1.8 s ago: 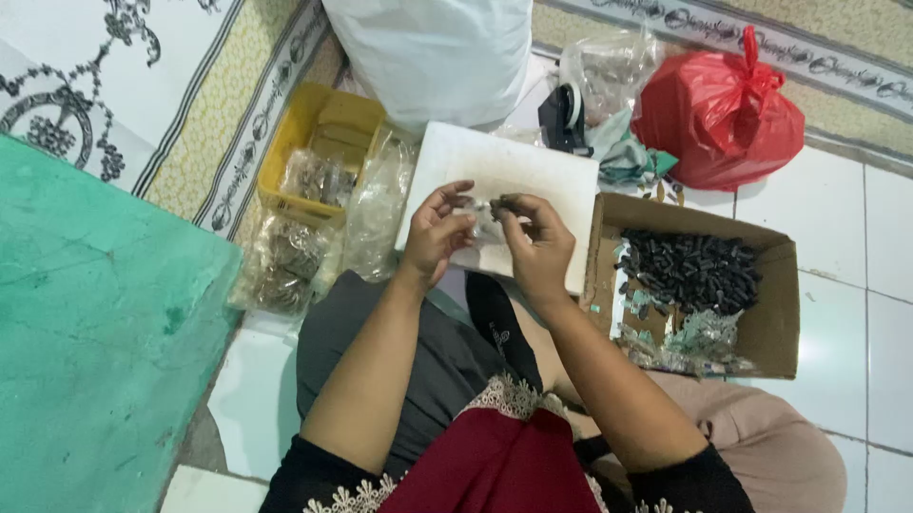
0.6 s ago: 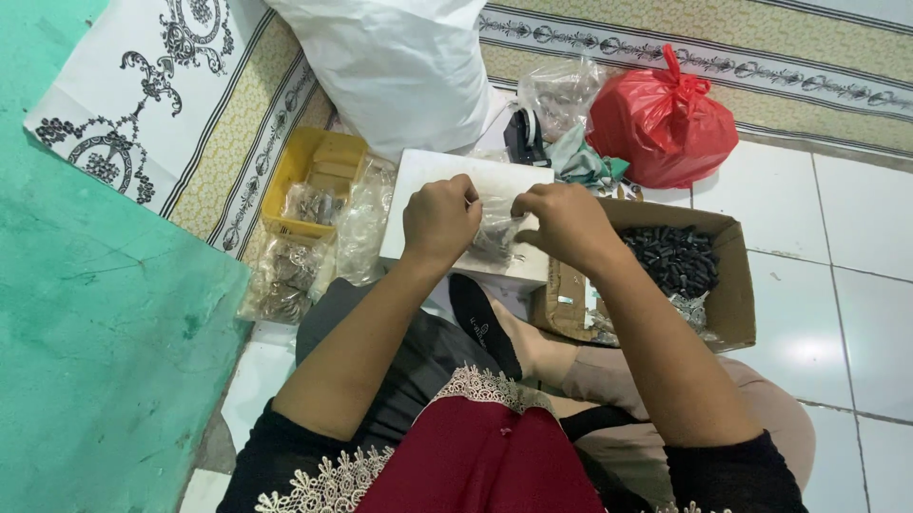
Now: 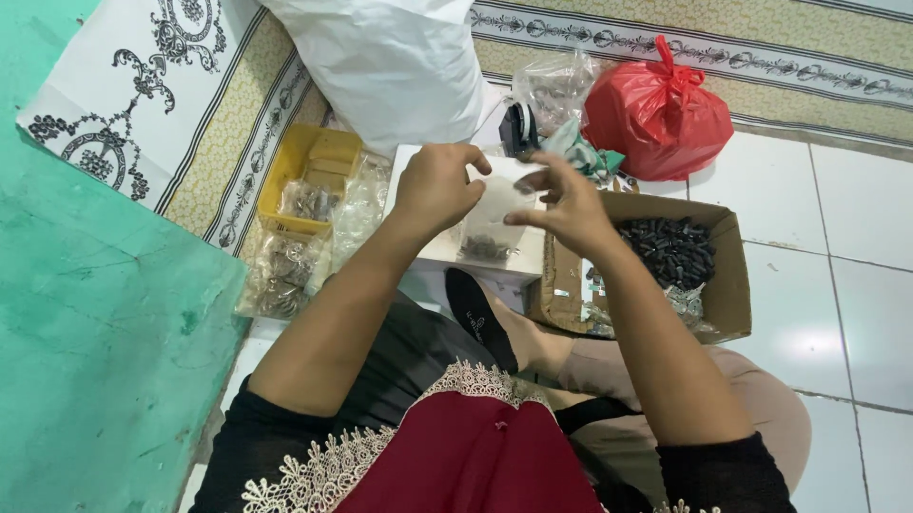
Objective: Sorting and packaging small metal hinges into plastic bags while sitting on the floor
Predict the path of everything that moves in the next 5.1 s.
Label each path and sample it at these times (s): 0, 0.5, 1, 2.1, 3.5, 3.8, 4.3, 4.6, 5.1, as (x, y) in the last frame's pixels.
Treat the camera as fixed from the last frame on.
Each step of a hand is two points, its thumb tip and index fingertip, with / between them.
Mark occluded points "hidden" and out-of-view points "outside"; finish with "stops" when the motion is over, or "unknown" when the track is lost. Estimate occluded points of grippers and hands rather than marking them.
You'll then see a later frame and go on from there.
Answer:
left hand: (473, 185)/(480, 178) (493, 202)/(486, 192) (475, 182)/(475, 168) (468, 204)/(474, 189) (483, 223)/(480, 206) stops
right hand: (505, 224)/(529, 158) (514, 187)/(514, 179) (507, 178)/(512, 167) (503, 205)/(506, 194) (553, 156)/(560, 138) (541, 163)/(557, 143) (553, 175)/(568, 162) (554, 182)/(568, 172) (553, 156)/(573, 135)

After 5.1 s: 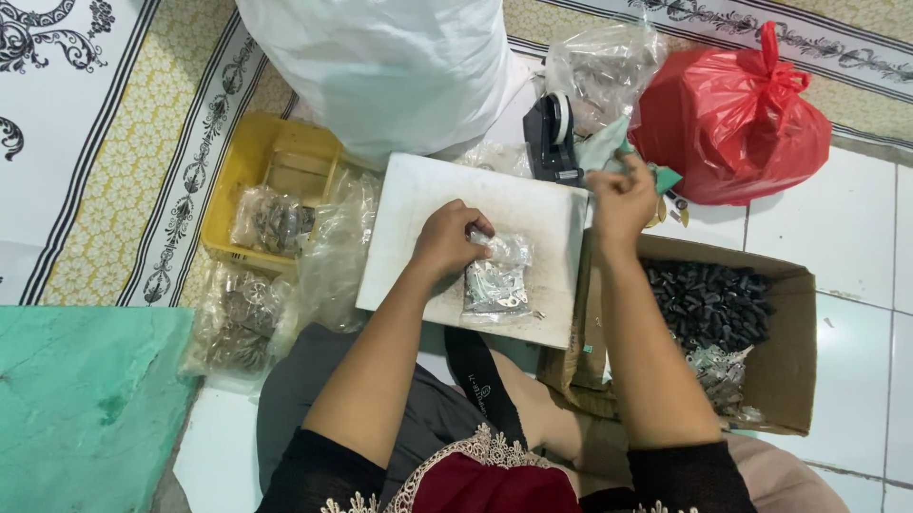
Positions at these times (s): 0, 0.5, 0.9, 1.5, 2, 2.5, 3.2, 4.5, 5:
small clear plastic bag of metal hinges: (496, 276) (490, 279) (484, 279) (493, 275) (493, 262) (475, 263) (343, 229) (274, 174) (274, 174)
left hand: (489, 259)/(487, 237) (488, 257)/(487, 236) (487, 257)/(486, 236) (502, 261)/(491, 227) (492, 236)/(484, 225) (451, 273)/(435, 263) (312, 232)/(305, 220) (520, 337)/(537, 320) (617, 377)/(623, 370)
right hand: (586, 179)/(615, 152) (496, 263)/(537, 226) (498, 262)/(520, 214) (511, 246)/(553, 216) (521, 263)/(534, 256) (507, 260)/(527, 245) (361, 248)/(381, 219) (673, 368)/(683, 353) (702, 369)/(694, 354)

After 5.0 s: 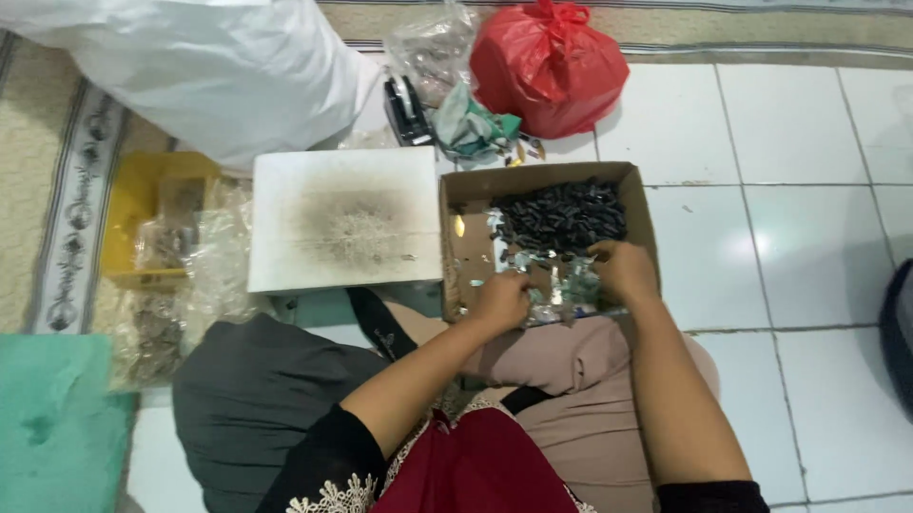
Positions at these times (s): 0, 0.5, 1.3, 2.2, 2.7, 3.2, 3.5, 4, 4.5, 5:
handful of silver metal hinges: hidden hidden (556, 263) (516, 254) (419, 260) (355, 231) (368, 226) stops
left hand: (527, 295)/(532, 288) (541, 290)/(535, 278) (551, 265)/(549, 256) (505, 249)/(501, 231) (411, 253)/(403, 235) (338, 232)/(316, 211) (354, 228)/(345, 208) (531, 266)/(533, 259) (514, 274)/(510, 258) (520, 262)/(514, 250)
right hand: (600, 268)/(591, 258) (583, 276)/(581, 277) (556, 274)/(560, 267) (520, 253)/(526, 240) (431, 252)/(441, 234) (385, 246)/(386, 201) (473, 231)/(475, 194) (558, 274)/(550, 263) (545, 272)/(543, 245) (563, 267)/(557, 262)

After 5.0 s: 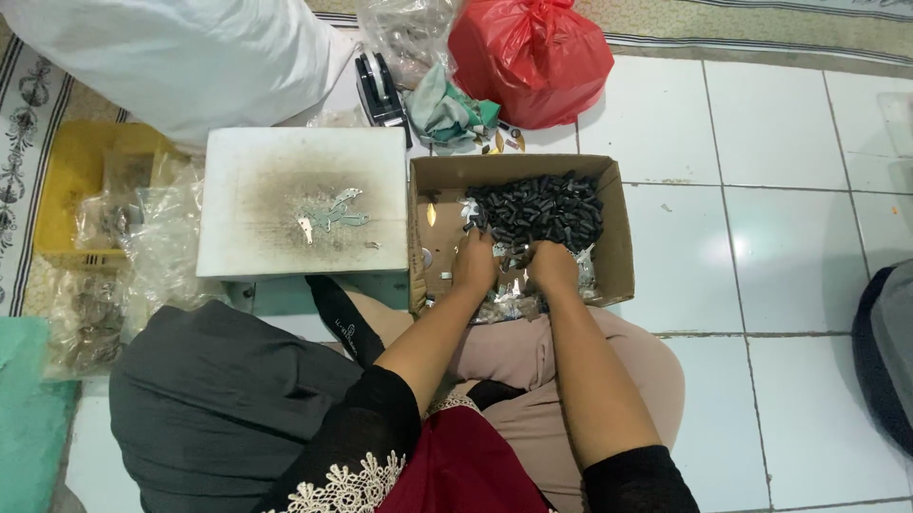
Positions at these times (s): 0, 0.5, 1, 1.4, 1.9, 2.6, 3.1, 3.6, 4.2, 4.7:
handful of silver metal hinges: hidden hidden (513, 258) (501, 244) (474, 256) (322, 229) (322, 229) hidden hidden hidden
left hand: (493, 259)/(487, 246) (494, 261)/(487, 252) (486, 256)/(484, 259) (486, 251)/(482, 248) (470, 245)/(460, 227) (313, 224)/(283, 202) (487, 304)/(493, 286) (488, 306)/(489, 296) (490, 303)/(494, 292) (497, 311)/(497, 290)
right hand: (536, 264)/(530, 259) (555, 255)/(558, 261) (542, 255)/(540, 253) (521, 251)/(529, 246) (483, 260)/(486, 257) (379, 220)/(387, 199) (532, 277)/(532, 264) (529, 286)/(520, 281) (512, 296)/(511, 288) (514, 302)/(513, 292)

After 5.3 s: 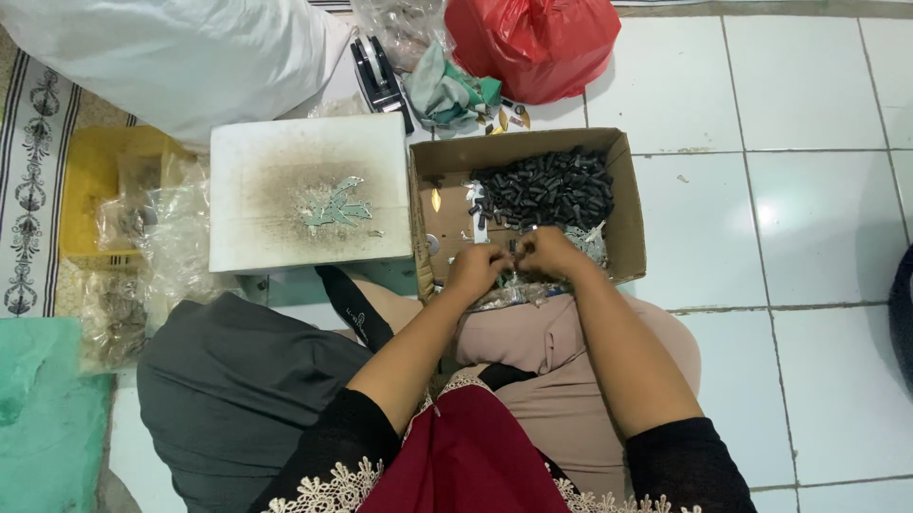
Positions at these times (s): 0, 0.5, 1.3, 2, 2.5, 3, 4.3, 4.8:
handful of silver metal hinges: (511, 256) (511, 246) (501, 221) (412, 245) (342, 207) (340, 195) hidden hidden
left hand: (506, 265)/(505, 261) (496, 243)/(498, 239) (506, 230)/(490, 225) (415, 243)/(409, 248) (332, 202)/(305, 188) (418, 215)/(415, 206) (485, 253)/(493, 246) (482, 252)/(487, 250)
right hand: (522, 268)/(518, 260) (525, 232)/(532, 218) (509, 223)/(523, 197) (413, 231)/(426, 233) (348, 212)/(364, 177) (515, 221)/(510, 210) (523, 256)/(521, 256) (520, 255)/(514, 253)

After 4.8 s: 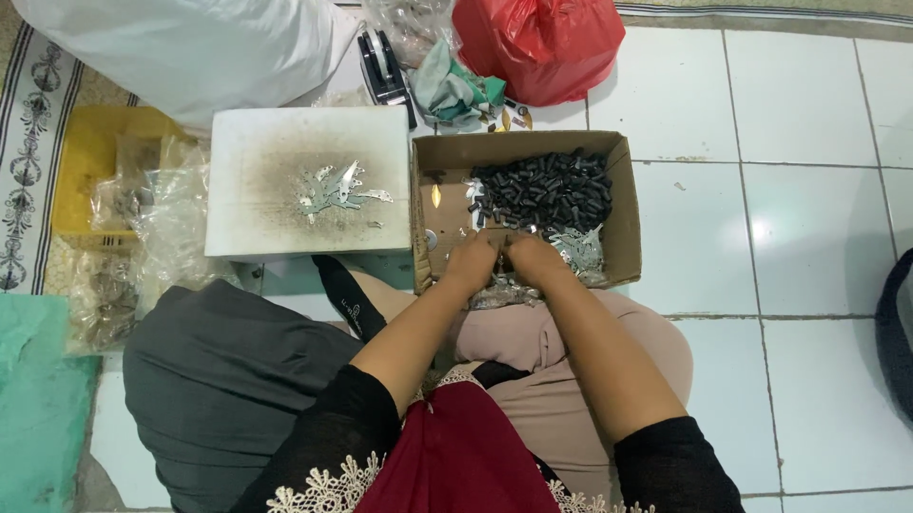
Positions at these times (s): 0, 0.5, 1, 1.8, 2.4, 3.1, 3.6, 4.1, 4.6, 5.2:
handful of silver metal hinges: hidden hidden (498, 244) (498, 236) (437, 222) (471, 196) (341, 192) (338, 186) hidden hidden
left hand: (482, 255)/(486, 253) (482, 263)/(482, 268) (489, 248)/(483, 235) (492, 233)/(479, 219) (433, 226)/(423, 207) (466, 200)/(456, 190) (326, 196)/(305, 177) (454, 197)/(454, 182) (542, 266)/(544, 243) (544, 262)/(543, 256)
right hand: (520, 259)/(513, 257) (521, 278)/(509, 252) (518, 248)/(522, 234) (507, 231)/(516, 217) (440, 218)/(453, 203) (479, 200)/(487, 190) (350, 201)/(362, 171) (562, 233)/(556, 222) (577, 248)/(571, 245) (560, 256)/(563, 254)

